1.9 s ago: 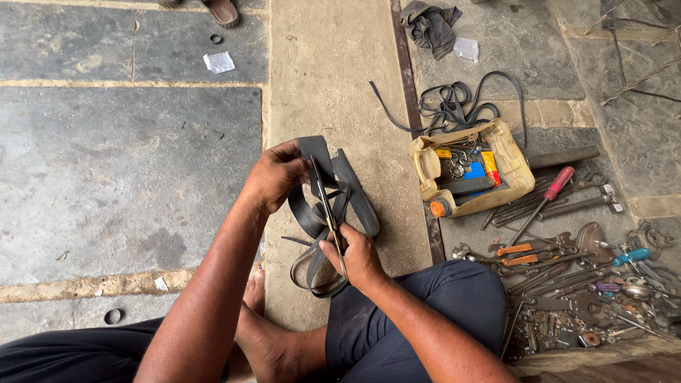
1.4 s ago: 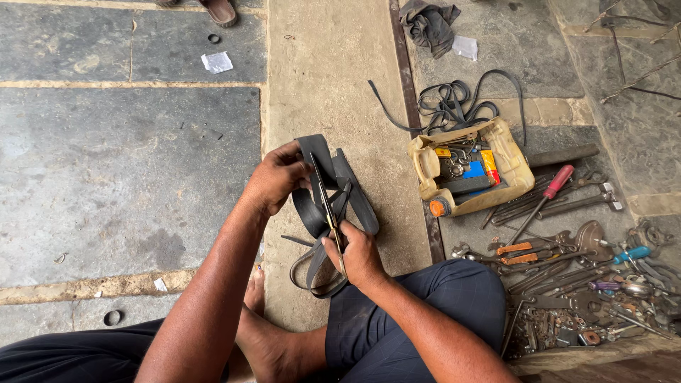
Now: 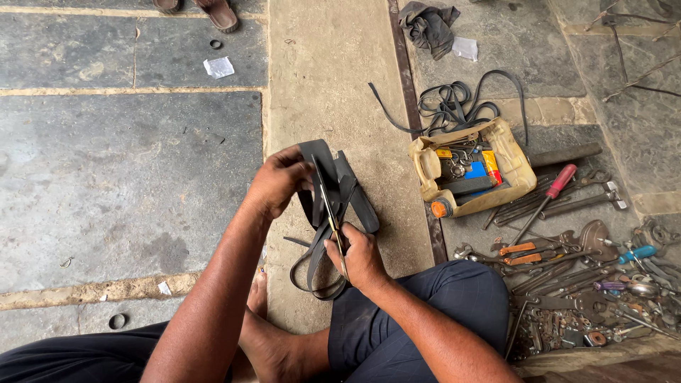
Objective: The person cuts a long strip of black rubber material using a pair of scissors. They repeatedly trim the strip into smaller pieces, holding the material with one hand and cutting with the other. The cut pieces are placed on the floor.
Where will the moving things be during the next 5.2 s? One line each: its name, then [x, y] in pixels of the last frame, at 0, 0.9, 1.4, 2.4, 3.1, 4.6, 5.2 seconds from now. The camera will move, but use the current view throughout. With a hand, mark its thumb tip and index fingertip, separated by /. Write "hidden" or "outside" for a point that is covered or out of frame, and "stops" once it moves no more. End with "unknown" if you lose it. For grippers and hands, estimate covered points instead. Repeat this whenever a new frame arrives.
metal scissors with brass handles: [331, 219] [333, 219] [333, 216] [330, 219] [329, 220] [332, 219] [346, 213]
long black rubber strip: [329, 191] [331, 185] [332, 183] [324, 186] [324, 188] [328, 187] [335, 170]
left hand: [310, 168]/[316, 152] [314, 167]/[320, 147] [317, 165]/[323, 140] [309, 162]/[316, 145] [308, 164]/[315, 149] [315, 173]/[318, 151] [327, 164]/[328, 140]
right hand: [326, 242]/[335, 242] [323, 242]/[334, 239] [326, 238]/[334, 235] [324, 241]/[333, 239] [325, 243]/[332, 240] [322, 244]/[334, 239] [336, 233]/[342, 228]

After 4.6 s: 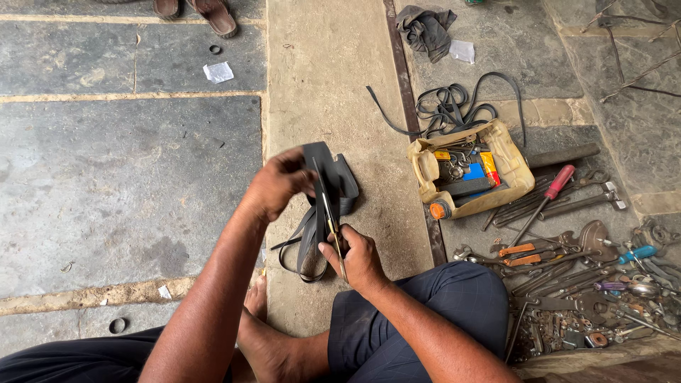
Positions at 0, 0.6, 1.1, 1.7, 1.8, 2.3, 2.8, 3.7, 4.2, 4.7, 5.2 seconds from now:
metal scissors with brass handles: [331, 221] [345, 214] [332, 217] stops
long black rubber strip: [327, 189] [333, 172] [327, 182] [330, 186] [327, 186] [329, 187] [329, 192] stops
left hand: [314, 175]/[317, 154] [326, 166]/[327, 143] [313, 181]/[306, 144] [317, 176]/[317, 144] [313, 170]/[316, 145] [320, 180]/[324, 150] [320, 184]/[324, 158] [317, 179]/[319, 149] [317, 178]/[320, 153] [309, 169]/[313, 149] [315, 183]/[320, 155]
right hand: [322, 245]/[333, 240] [335, 235]/[341, 230] [318, 243]/[331, 236] [325, 242]/[334, 240] stops

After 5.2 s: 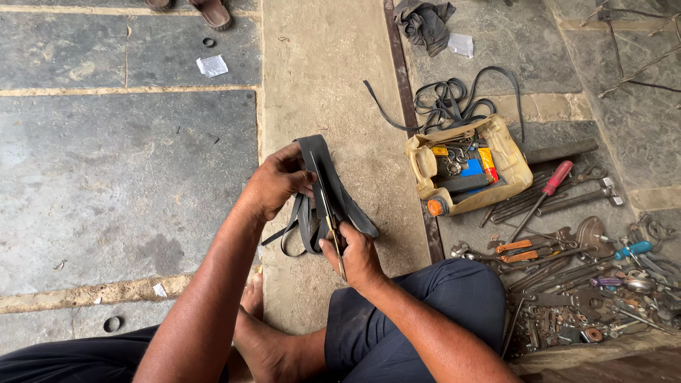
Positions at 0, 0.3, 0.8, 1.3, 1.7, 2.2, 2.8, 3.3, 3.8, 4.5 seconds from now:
left hand: [313, 178]/[318, 149] [304, 165]/[310, 149] [311, 172]/[316, 147] [317, 178]/[321, 151] [310, 168]/[316, 148] [309, 166]/[315, 147] [315, 174]/[318, 146] [317, 178]/[320, 147] [306, 163]/[311, 144] [309, 163]/[315, 145]

